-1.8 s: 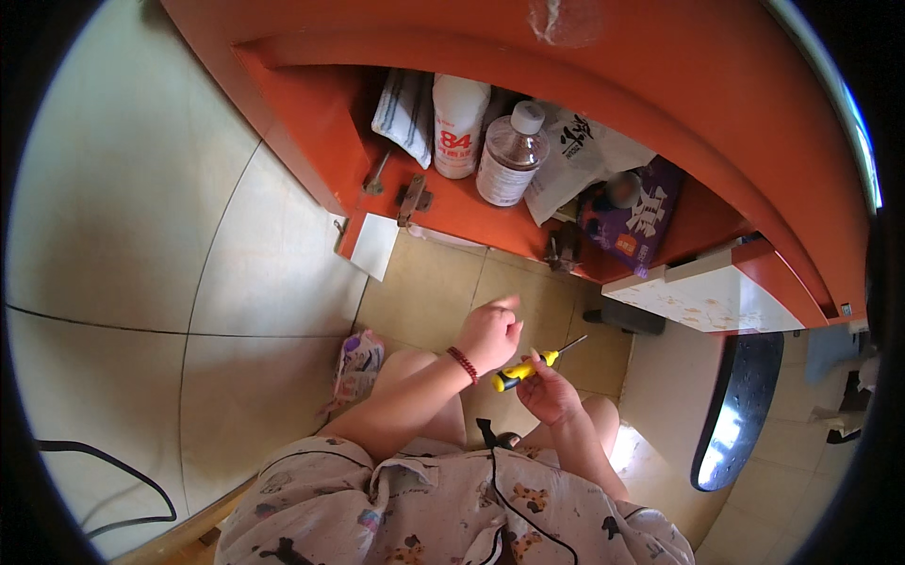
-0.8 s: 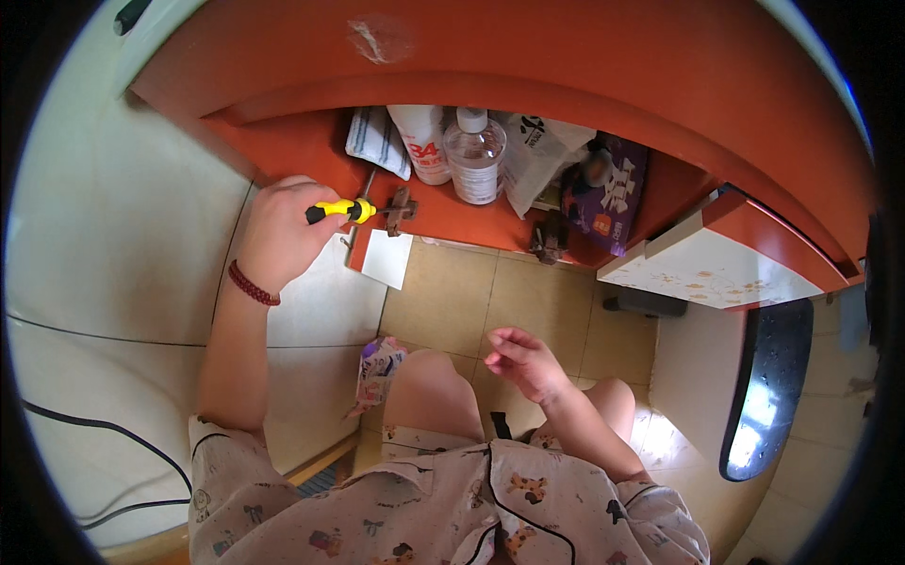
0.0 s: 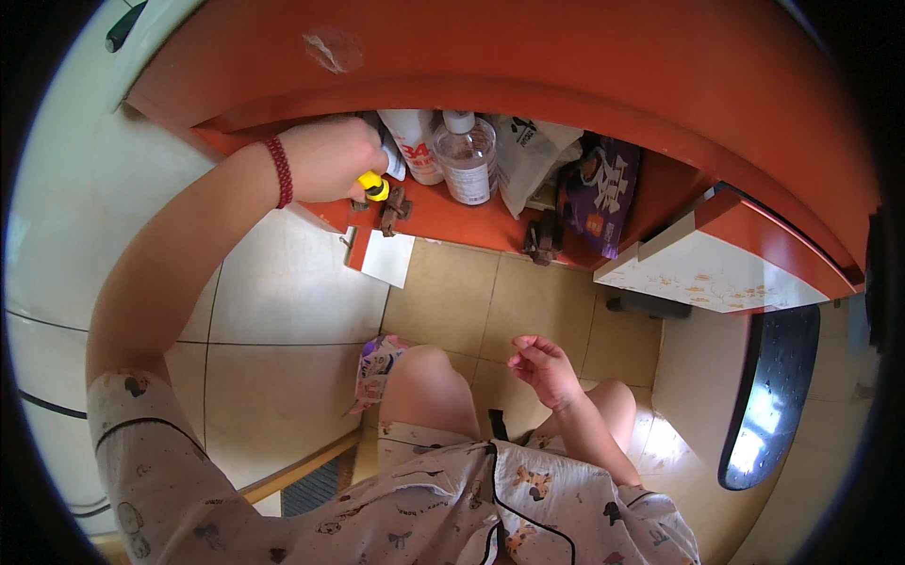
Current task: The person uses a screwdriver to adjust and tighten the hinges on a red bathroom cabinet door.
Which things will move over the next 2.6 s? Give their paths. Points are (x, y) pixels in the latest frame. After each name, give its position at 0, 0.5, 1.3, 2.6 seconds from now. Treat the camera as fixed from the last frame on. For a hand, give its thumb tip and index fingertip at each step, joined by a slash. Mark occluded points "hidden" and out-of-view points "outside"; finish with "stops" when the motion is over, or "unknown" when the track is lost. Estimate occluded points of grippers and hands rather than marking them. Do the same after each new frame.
dark green screwdriver: (124, 27) (124, 27) (124, 27) (141, 13)
left hand: (359, 198)/(365, 176) (360, 185)/(338, 163) (359, 227)/(347, 207) (116, 24)/(111, 21)
right hand: (523, 343)/(519, 342) (514, 327)/(509, 328) (548, 352)/(550, 331) unknown

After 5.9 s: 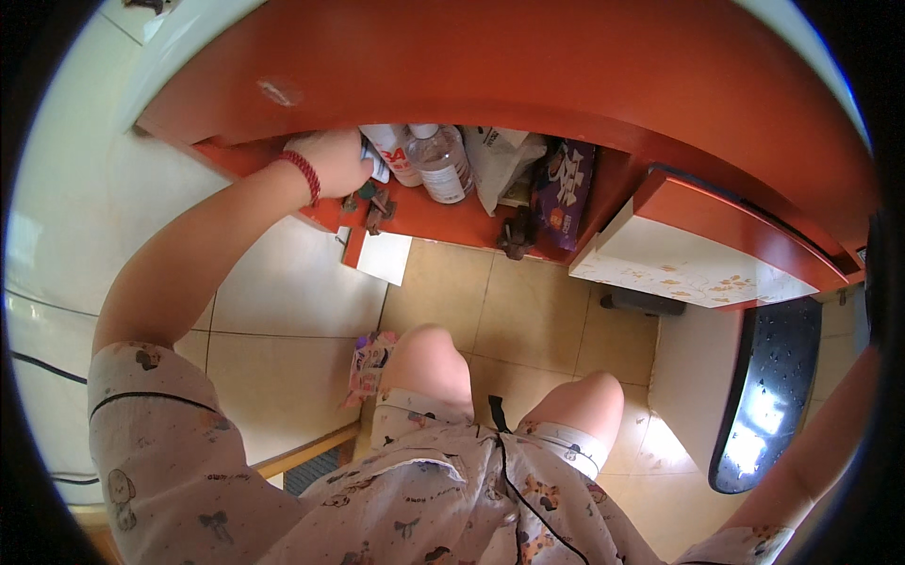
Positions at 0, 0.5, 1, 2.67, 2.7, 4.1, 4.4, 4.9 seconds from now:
dark green screwdriver: (366, 189) (366, 187) (358, 182) (360, 188) (361, 187) (354, 178) (359, 171) (336, 172)
left hand: (369, 163)/(351, 152) (366, 166)/(357, 145) (370, 177)/(365, 153) (364, 172)/(359, 154) (364, 168)/(359, 150) (366, 177)/(355, 157) (360, 174)/(355, 150) (337, 165)/(323, 150)

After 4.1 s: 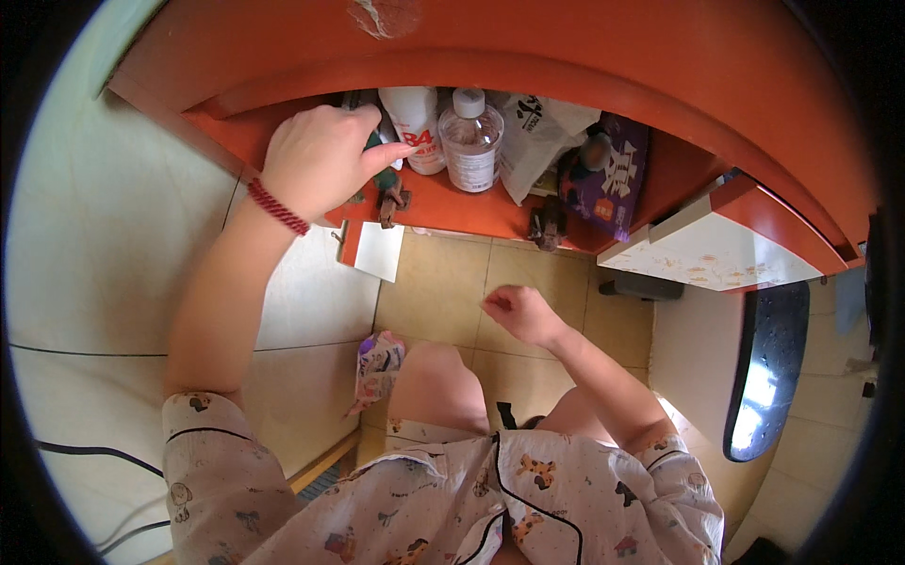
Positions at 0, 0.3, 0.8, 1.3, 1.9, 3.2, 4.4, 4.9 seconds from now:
dark green screwdriver: (379, 158) (384, 150) (353, 151) (390, 171) (392, 162) (390, 158) (391, 162) (366, 154)
left hand: (395, 157)/(379, 133) (386, 154)/(380, 126) (356, 143)/(338, 125) (381, 175)/(390, 151) (386, 174)/(400, 142) (382, 161)/(383, 144) (396, 119)/(375, 129) (363, 147)/(348, 130)
right hand: (487, 308)/(492, 309) (425, 240)/(431, 234) (421, 225)/(424, 218) (421, 225)/(424, 218) (418, 221)/(422, 217) (393, 181)/(395, 161) (452, 214)/(456, 208) (449, 269)/(452, 265)

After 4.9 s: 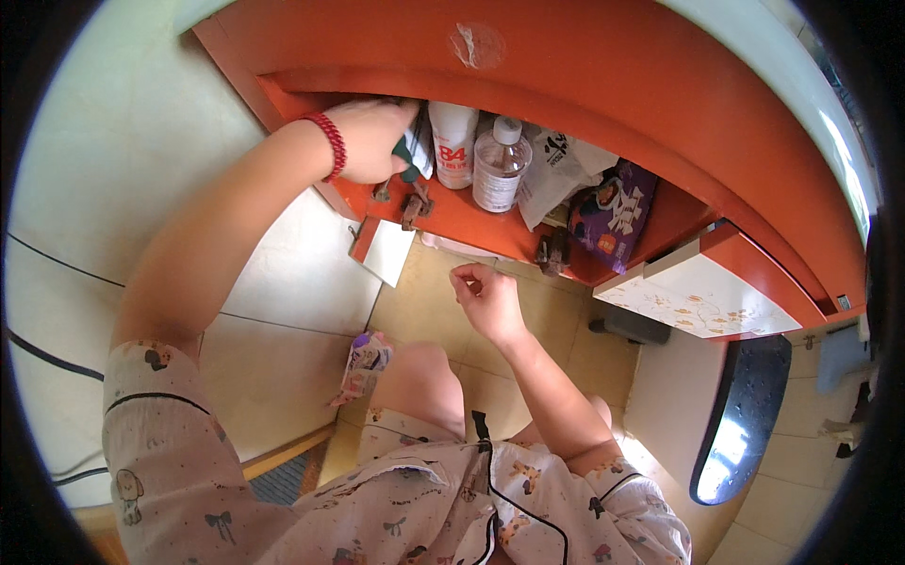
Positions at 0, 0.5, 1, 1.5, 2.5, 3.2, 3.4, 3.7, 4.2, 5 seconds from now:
dark green screwdriver: (404, 158) (423, 163) (423, 155) (423, 166) (427, 155) (377, 154) (383, 143) stops
left hand: (403, 151)/(392, 133) (432, 149)/(418, 125) (420, 146)/(427, 133) (417, 147)/(402, 126) (434, 155)/(427, 131) (377, 157)/(373, 138) (383, 151)/(378, 131) stops
right hand: (456, 278)/(459, 275) (457, 279)/(459, 275) (466, 281)/(467, 276) (465, 276)/(466, 271) (460, 284)/(460, 280) (464, 279)/(465, 274) (464, 274)/(466, 271) (459, 275)/(463, 272) (454, 251)/(456, 246) (440, 267)/(442, 264)

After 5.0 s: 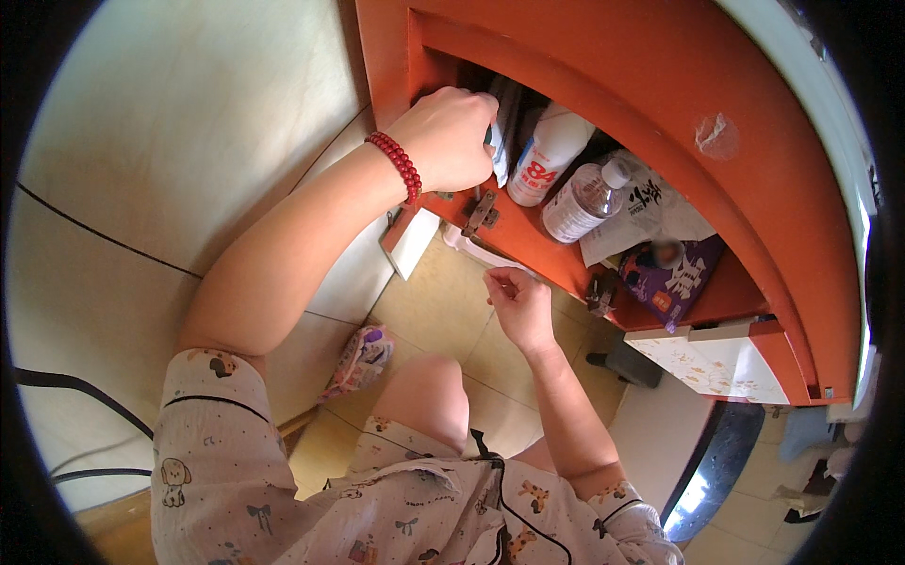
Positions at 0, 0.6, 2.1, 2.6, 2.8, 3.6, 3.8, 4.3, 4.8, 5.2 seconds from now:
left hand: (484, 148)/(479, 128) (485, 148)/(480, 128) (492, 166)/(499, 148) (521, 176)/(520, 169) (528, 177)/(513, 170) (520, 155)/(492, 135) (506, 159)/(490, 144) (528, 158)/(495, 134) (541, 156)/(511, 131) (546, 157)/(513, 138)
right hand: (490, 282)/(490, 278) (505, 251)/(508, 249) (481, 183)/(490, 166) (482, 184)/(489, 177) (482, 185)/(488, 180) (481, 168)/(488, 153) stops

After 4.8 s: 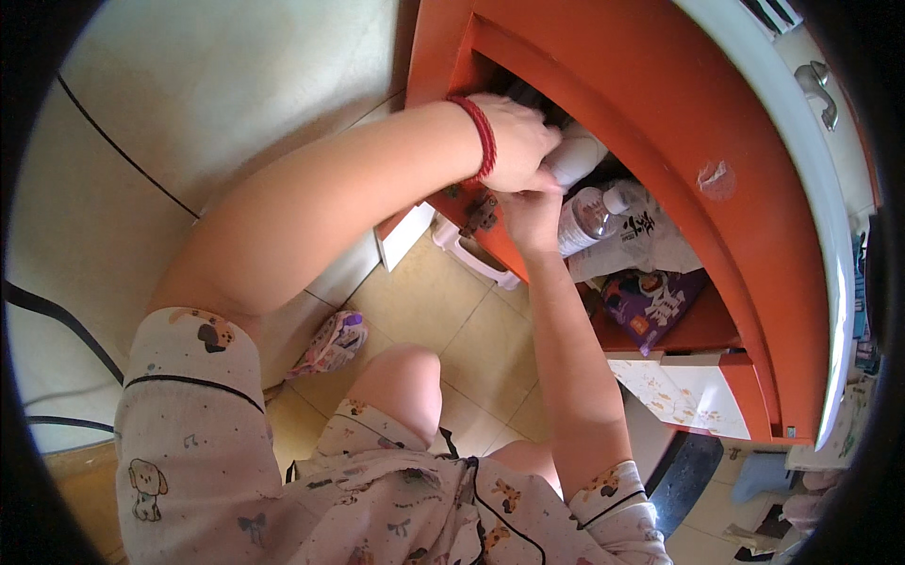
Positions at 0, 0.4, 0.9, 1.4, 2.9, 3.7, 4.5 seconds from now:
left hand: (555, 172)/(530, 145) (560, 174)/(531, 152) (542, 176)/(521, 150) (523, 148)/(497, 128) (514, 187)/(513, 178) (531, 162)/(502, 151) (537, 177)/(521, 149)
right hand: (484, 176)/(498, 161) (489, 179)/(499, 163) (491, 179)/(503, 162) (487, 175)/(502, 160) (487, 189)/(497, 182) (478, 183)/(490, 168) (482, 182)/(495, 163)

